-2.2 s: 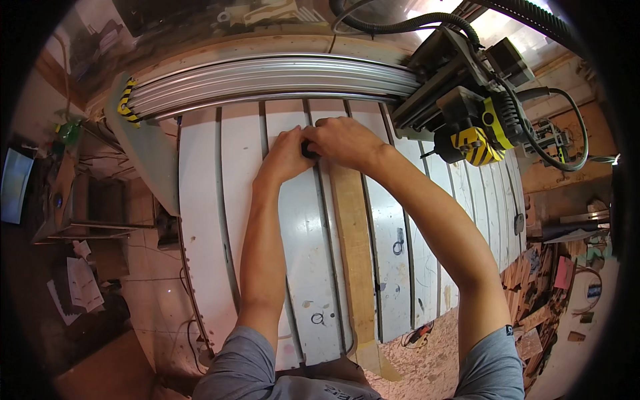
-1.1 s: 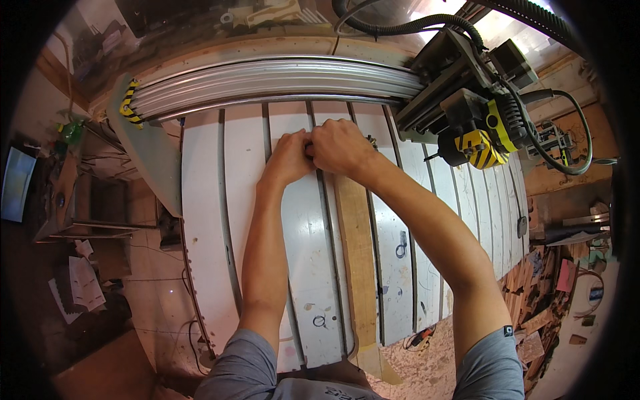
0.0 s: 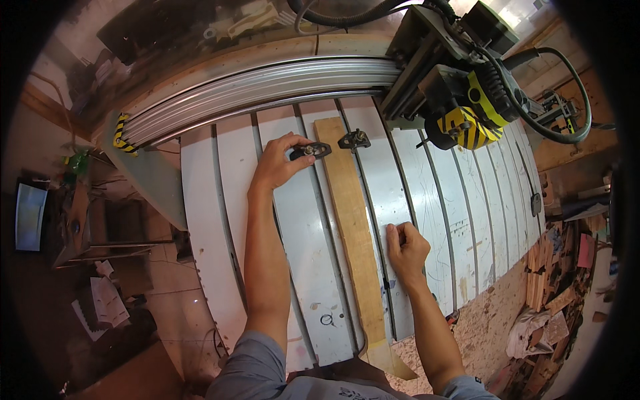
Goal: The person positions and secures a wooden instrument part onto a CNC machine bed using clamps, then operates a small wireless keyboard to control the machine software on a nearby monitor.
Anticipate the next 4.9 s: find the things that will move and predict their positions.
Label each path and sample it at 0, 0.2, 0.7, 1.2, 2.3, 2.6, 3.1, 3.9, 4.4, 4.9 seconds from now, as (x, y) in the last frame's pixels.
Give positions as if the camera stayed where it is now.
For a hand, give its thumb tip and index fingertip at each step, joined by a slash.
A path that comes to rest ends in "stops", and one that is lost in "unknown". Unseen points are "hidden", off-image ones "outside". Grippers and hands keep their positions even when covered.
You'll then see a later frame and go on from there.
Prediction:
black metal hold-down clamp: (354, 140) (354, 140) (354, 140) (354, 140) (353, 141) (355, 140) (355, 140) (367, 141) (361, 142) (361, 140)
left hand: (311, 160)/(308, 146) (311, 159)/(309, 147) (294, 161)/(301, 143) (298, 161)/(301, 143) (294, 167)/(305, 143) (293, 167)/(305, 142) (282, 159)/(293, 135) (359, 136)/(350, 130) (353, 128)/(342, 138) (351, 138)/(350, 131)
right hand: (393, 226)/(397, 236) (393, 224)/(397, 234) (389, 221)/(395, 231) (388, 221)/(395, 232) (360, 137)/(357, 130) (366, 140)/(353, 129) (361, 149)/(357, 127) (353, 149)/(356, 129) (354, 149)/(353, 129) (348, 148)/(348, 130)

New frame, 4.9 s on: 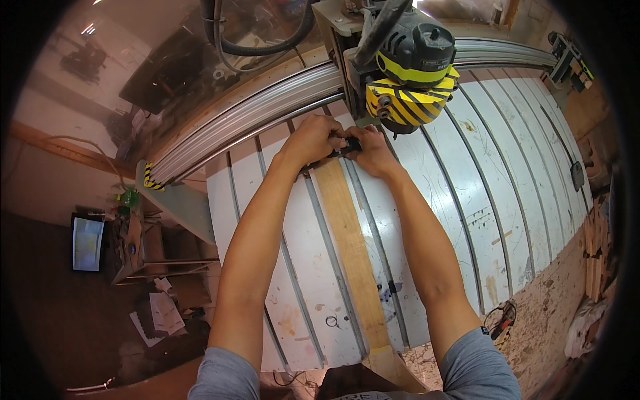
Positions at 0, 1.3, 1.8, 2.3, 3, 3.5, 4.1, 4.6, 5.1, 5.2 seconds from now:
left hand: (342, 145)/(340, 138) (342, 151)/(345, 138) (342, 144)/(345, 139) (341, 131)/(334, 134) (341, 146)/(338, 137) (340, 144)/(340, 142) (343, 148)/(337, 136) (344, 137)/(331, 142) (338, 149)/(341, 139) (335, 149)/(343, 142)

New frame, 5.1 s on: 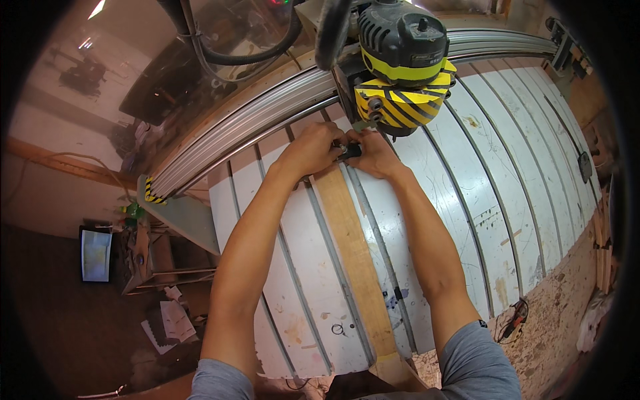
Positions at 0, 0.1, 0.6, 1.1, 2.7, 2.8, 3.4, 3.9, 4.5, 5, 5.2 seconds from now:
wooden guitar neck: (356, 256) (356, 256) (356, 256) (356, 256) (356, 256) (356, 256) (368, 270) (369, 269) (376, 256) stops
left hand: (339, 153)/(341, 143) (335, 154)/(344, 146) (350, 151)/(332, 146) (348, 153)/(334, 143) (289, 308)/(283, 298) (291, 310)/(284, 300) (391, 353)/(373, 328) (393, 352)/(375, 328) (374, 363)/(365, 349) outside outside
right hand: (348, 162)/(347, 145) (349, 162)/(348, 145) (351, 161)/(349, 145) (349, 161)/(347, 145) (449, 325)/(442, 316) (451, 333)/(444, 324) (423, 355)/(421, 348) (426, 354)/(424, 347) (471, 327)/(464, 330) (452, 333)/(453, 334) (437, 339)/(440, 338)

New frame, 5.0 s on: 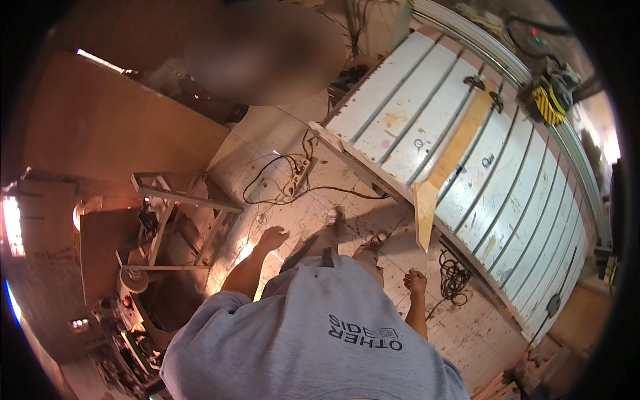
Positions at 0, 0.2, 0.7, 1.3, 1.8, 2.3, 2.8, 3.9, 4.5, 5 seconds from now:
black metal hold-down clamp: hidden hidden hidden hidden hidden (354, 96) (322, 67) (301, 172) (369, 193) (393, 181)
black metal hold-down clamp: hidden hidden hidden hidden hidden (356, 93) (325, 68) (315, 217) (460, 248) (477, 215)
left hand: (289, 236)/(283, 230) (279, 246)/(274, 243) (255, 240)/(255, 243) (225, 235)/(225, 240) (224, 205)/(224, 213) (220, 193)/(221, 200) (242, 145)/(243, 146) (292, 163)/(303, 167) (356, 193)/(361, 182) (390, 182)/(393, 176)
right hand: (410, 267)/(407, 271) (399, 259)/(398, 262) (316, 192)/(321, 197) (351, 92)/(356, 92) (356, 96)/(357, 88) (353, 99)/(356, 92) (322, 73)/(326, 70) (330, 207)/(319, 197) (467, 232)/(458, 231) (471, 212)/(481, 214)

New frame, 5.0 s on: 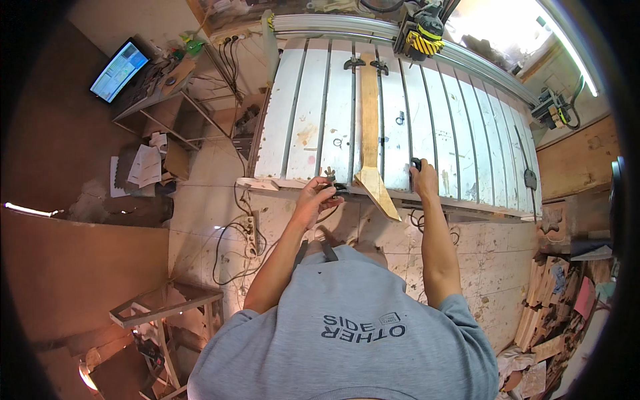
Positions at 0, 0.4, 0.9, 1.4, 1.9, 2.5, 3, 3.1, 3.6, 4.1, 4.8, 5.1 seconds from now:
black metal hold-down clamp: (333, 186) (345, 182) (343, 173) (339, 178) (338, 179) (341, 179) (342, 180) (344, 182) (345, 190) (340, 185) (341, 171) (343, 172)
left hand: (331, 189)/(331, 182) (341, 179)/(345, 179) (337, 170)/(340, 171) (332, 176)/(336, 177) (331, 175)/(334, 176) (333, 177)/(336, 178) (335, 178)/(338, 179) (339, 179)/(342, 181) (343, 186)/(347, 186) (345, 197)/(347, 181) (345, 174)/(339, 173) (348, 176)/(338, 173)
right hand: (411, 167)/(419, 164) (376, 166)/(376, 156) (381, 187)/(367, 166) (379, 195)/(373, 184) (384, 194)/(373, 177) (381, 191)/(375, 173) (374, 187)/(378, 172) (367, 180)/(373, 163) (354, 190)/(348, 181) (349, 165)/(351, 163) (396, 158)/(391, 163) (392, 154)/(388, 158)

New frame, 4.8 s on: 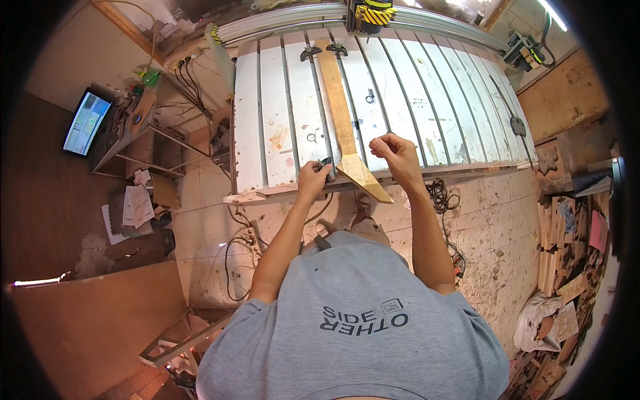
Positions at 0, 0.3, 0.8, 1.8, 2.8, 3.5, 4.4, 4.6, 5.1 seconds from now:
black metal hold-down clamp: (325, 164) (327, 165) (328, 165) (330, 169) (334, 179) (332, 177) (338, 174) (337, 173) (335, 166)
left hand: (329, 166)/(323, 166) (332, 168)/(322, 166) (335, 169)/(325, 166) (325, 184)/(314, 176) (344, 184)/(337, 181) (342, 182)/(333, 185) (339, 185)/(339, 183) (341, 188)/(341, 182) (339, 186)/(335, 182)
right hand: (374, 140)/(371, 146) (369, 138)/(367, 142) (368, 144)/(365, 147) (339, 170)/(333, 159) (339, 172)/(329, 169) (338, 171)/(327, 167) (344, 173)/(333, 165) (342, 170)/(332, 164) (333, 152)/(330, 155)

